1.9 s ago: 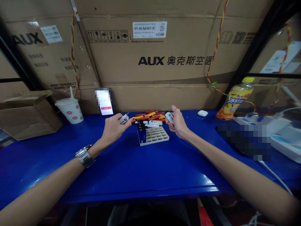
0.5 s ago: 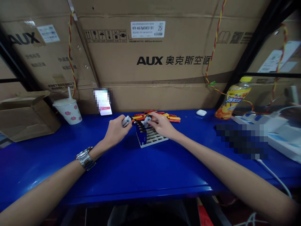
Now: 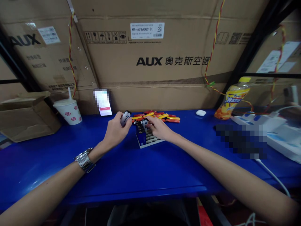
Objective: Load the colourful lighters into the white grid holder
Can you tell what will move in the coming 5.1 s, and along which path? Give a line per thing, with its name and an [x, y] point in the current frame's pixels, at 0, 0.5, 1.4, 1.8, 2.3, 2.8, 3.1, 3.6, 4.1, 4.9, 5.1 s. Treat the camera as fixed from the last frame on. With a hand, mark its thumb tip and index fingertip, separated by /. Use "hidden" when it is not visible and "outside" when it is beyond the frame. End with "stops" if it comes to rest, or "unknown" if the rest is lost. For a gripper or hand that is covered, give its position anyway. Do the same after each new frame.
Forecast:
white grid holder: [151, 137] [151, 137] [152, 138] [153, 137] [153, 137] [153, 139] [154, 139] [149, 133] [146, 130] stops
white lighter: [125, 118] [130, 117] [146, 128] [140, 124] stops
white lighter: [153, 124] [153, 124] [153, 124] [153, 124] [153, 126] [151, 126] [158, 124] [159, 119] [146, 126] [163, 119] [162, 117]
white lighter: hidden hidden hidden hidden hidden [156, 124] [160, 122] [161, 117] [139, 121] [134, 125] [133, 125]
left hand: [131, 119]/[126, 122] [132, 121]/[132, 114] [146, 140]/[140, 115] [142, 139]/[140, 115] [145, 139]/[145, 116] [148, 137]/[148, 121] [148, 137]/[148, 118] [144, 131]/[143, 115] [141, 121]/[140, 126] [139, 119]/[139, 129] [139, 120]/[135, 134]
right hand: [149, 126]/[143, 123] [145, 122]/[144, 114] [147, 125]/[148, 127] [155, 118]/[155, 120] [154, 125]/[156, 125] [152, 127]/[157, 127] [161, 126]/[161, 126] [160, 121]/[159, 122] [142, 127]/[141, 127] [157, 108]/[165, 122] [154, 113]/[163, 122]

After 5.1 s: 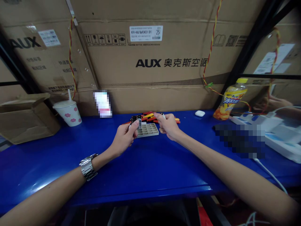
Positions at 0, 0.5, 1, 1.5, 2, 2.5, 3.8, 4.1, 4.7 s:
white lighter: [161, 117] [163, 117] [158, 119] [149, 120] [143, 125] [143, 140] [143, 123] [140, 123] [138, 122]
left hand: [138, 121]/[135, 135] [139, 129]/[132, 136] [139, 127]/[130, 133] [137, 125]/[129, 132] [139, 127]/[132, 134] stops
right hand: [153, 113]/[163, 122] [153, 118]/[161, 122] [158, 108]/[154, 122] [146, 120]/[148, 121] [144, 123]/[140, 122] [148, 129]/[142, 126] [145, 125]/[143, 120] [145, 125]/[141, 118] [142, 125]/[140, 126]

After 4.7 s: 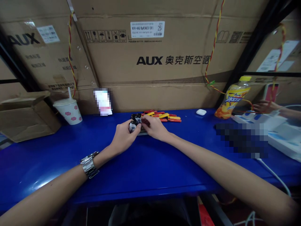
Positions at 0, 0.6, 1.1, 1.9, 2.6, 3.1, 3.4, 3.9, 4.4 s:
white grid holder: [143, 132] [143, 132] [143, 132] [143, 132] [143, 132] [148, 134] [148, 153] [146, 143] [144, 130]
white lighter: [132, 127] [134, 127] [136, 129] [145, 120] [140, 126] stops
white lighter: hidden hidden hidden hidden hidden [144, 122] [144, 122] [150, 125] hidden
left hand: [140, 125]/[136, 131] [142, 127]/[136, 132] [141, 131]/[138, 131] [127, 118]/[125, 118] [131, 120]/[129, 120] [138, 133]/[136, 118] [131, 147]/[139, 128] [132, 142]/[137, 125] [135, 131]/[133, 117]
right hand: [143, 124]/[141, 124] [143, 122]/[141, 123] [139, 128]/[141, 129] [149, 116]/[151, 117] [141, 122]/[142, 124] [152, 116]/[148, 119] [148, 125]/[145, 121] [150, 127]/[150, 126] unknown

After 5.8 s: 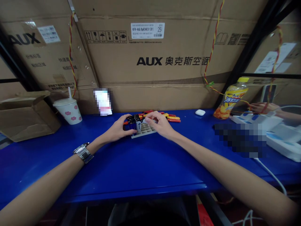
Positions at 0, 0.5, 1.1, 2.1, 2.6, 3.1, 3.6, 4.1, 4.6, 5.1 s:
white lighter: [146, 121] [141, 129] stops
red lighter: hidden hidden hidden [160, 121] [163, 111] [166, 115] [165, 115] [165, 116] [154, 118] [147, 120]
red lighter: hidden hidden [127, 122] [127, 120] [121, 120] [116, 118] [118, 117] [118, 117] [127, 122] [128, 123]
left hand: [136, 130]/[133, 116] [136, 131]/[132, 113] [136, 129]/[132, 113] [126, 122]/[125, 121] [120, 110]/[120, 114] [123, 110]/[121, 118] [126, 119]/[121, 121] [125, 119]/[119, 120] [132, 129]/[136, 118] [134, 129]/[136, 119]
right hand: [145, 118]/[146, 121] [141, 126]/[143, 130] [146, 125]/[143, 121] [160, 123]/[160, 122] [158, 114]/[161, 112] [165, 103]/[167, 117] [166, 108]/[165, 117] [166, 106]/[164, 118] [153, 114]/[158, 118] [149, 119]/[153, 123]

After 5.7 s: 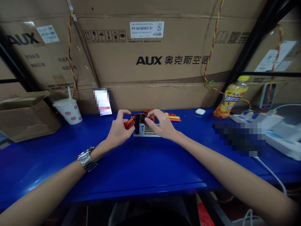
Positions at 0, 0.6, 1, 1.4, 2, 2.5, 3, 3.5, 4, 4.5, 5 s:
red lighter: [129, 124] [150, 121] [147, 122] stops
red lighter: hidden hidden hidden hidden hidden [170, 114] [172, 117] [161, 116] [157, 123] [160, 121] [162, 116]
red lighter: hidden hidden hidden hidden hidden [170, 118] [172, 120] [153, 123] [138, 124] [131, 123] [129, 125]
left hand: [133, 127]/[131, 116] [134, 124]/[130, 116] [135, 126]/[134, 119] [134, 127]/[134, 119] [139, 130]/[139, 119] [138, 128]/[138, 121] [139, 126]/[138, 119] [144, 127]/[141, 122] [142, 126]/[139, 122] [138, 122]/[133, 121] [130, 114]/[128, 128]
right hand: [146, 120]/[147, 119] [154, 114]/[157, 119] [149, 120]/[146, 114] [158, 116]/[152, 111] [159, 121]/[155, 120] [169, 115]/[167, 114] [173, 123]/[173, 118] [152, 120]/[152, 122] [147, 116]/[148, 126] [154, 116]/[158, 124] [153, 119]/[158, 122]

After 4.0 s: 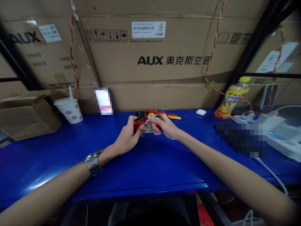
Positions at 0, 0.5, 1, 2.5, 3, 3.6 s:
red lighter: [158, 123] [161, 121] [163, 117] [148, 120] [146, 121] hidden
red lighter: [139, 124] [132, 123] [130, 124] [131, 125] [135, 125] [143, 122]
left hand: [143, 126]/[140, 122] [139, 122]/[134, 121] [131, 114]/[129, 128] [130, 116]/[133, 131] [135, 117]/[135, 129] [135, 121]/[138, 120]
right hand: [148, 116]/[149, 126] [155, 117]/[159, 124] [154, 119]/[159, 122] [149, 118]/[150, 122] [148, 119]/[151, 126] [147, 117]/[148, 121]

